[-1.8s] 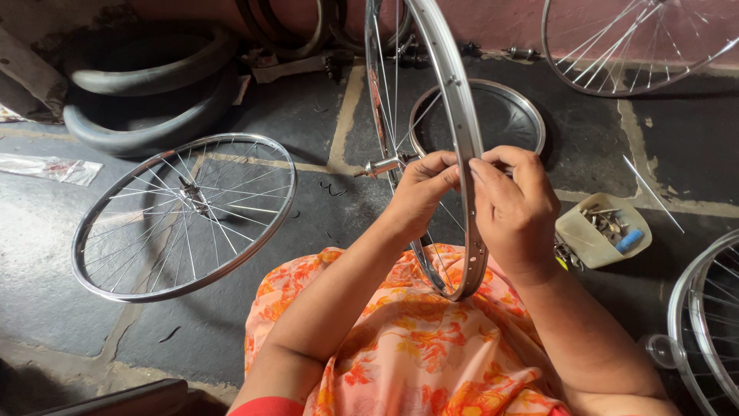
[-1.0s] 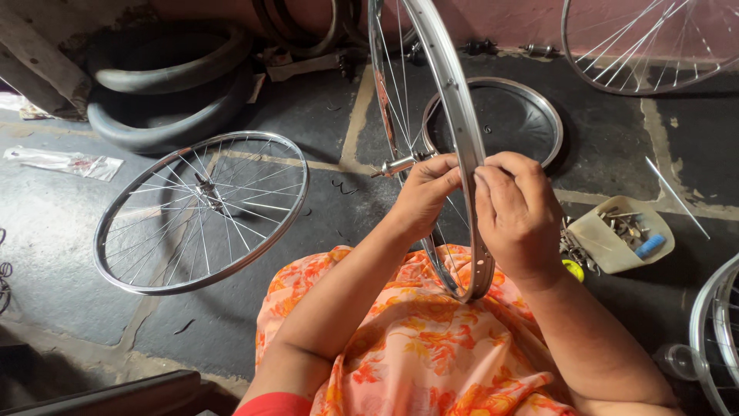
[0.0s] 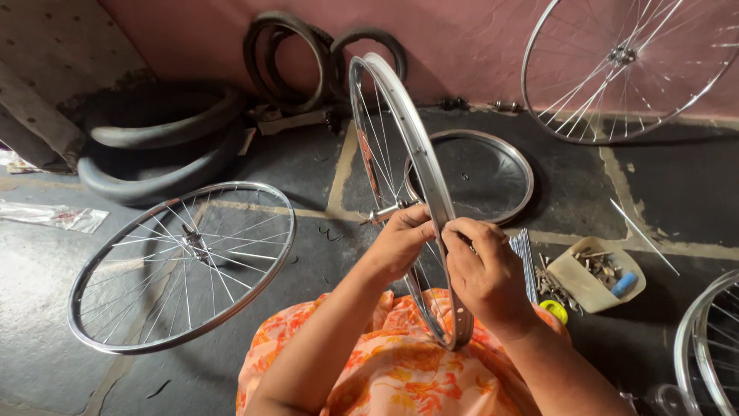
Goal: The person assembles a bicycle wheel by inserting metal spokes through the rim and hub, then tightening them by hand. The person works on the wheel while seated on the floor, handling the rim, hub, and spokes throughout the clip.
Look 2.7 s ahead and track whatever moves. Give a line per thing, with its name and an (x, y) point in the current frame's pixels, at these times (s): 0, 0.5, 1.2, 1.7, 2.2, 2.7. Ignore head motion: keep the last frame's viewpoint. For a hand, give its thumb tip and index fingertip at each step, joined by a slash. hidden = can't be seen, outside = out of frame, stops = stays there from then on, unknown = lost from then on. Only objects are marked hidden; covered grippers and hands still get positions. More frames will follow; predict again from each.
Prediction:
left hand: (439, 225)/(449, 219) (435, 224)/(448, 220) (437, 226)/(448, 225) (432, 229)/(444, 227) (433, 231)/(440, 232) (437, 228)/(446, 223)
right hand: (451, 242)/(444, 229) (473, 280)/(483, 257) (447, 319)/(470, 294) stops

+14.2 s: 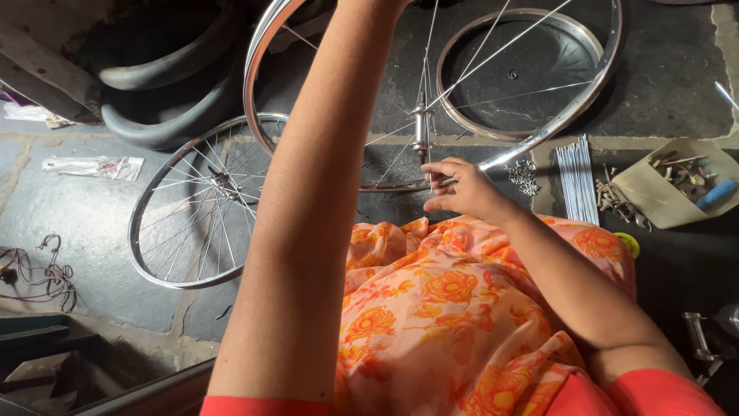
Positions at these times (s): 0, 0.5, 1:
thin metal spoke: (428, 129) (443, 104) (463, 69)
right hand: (428, 204)/(422, 171) (447, 143)/(468, 120) (590, 221)/(599, 211)

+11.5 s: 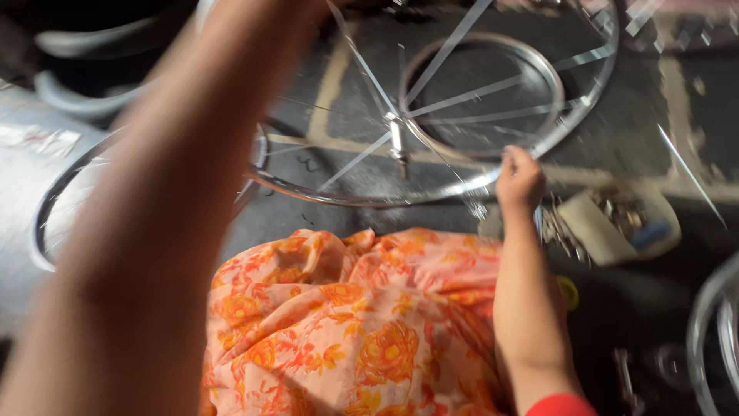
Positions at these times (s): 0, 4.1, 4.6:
right hand: (506, 157)/(508, 146) (507, 226)/(528, 222) (536, 211)/(543, 211)

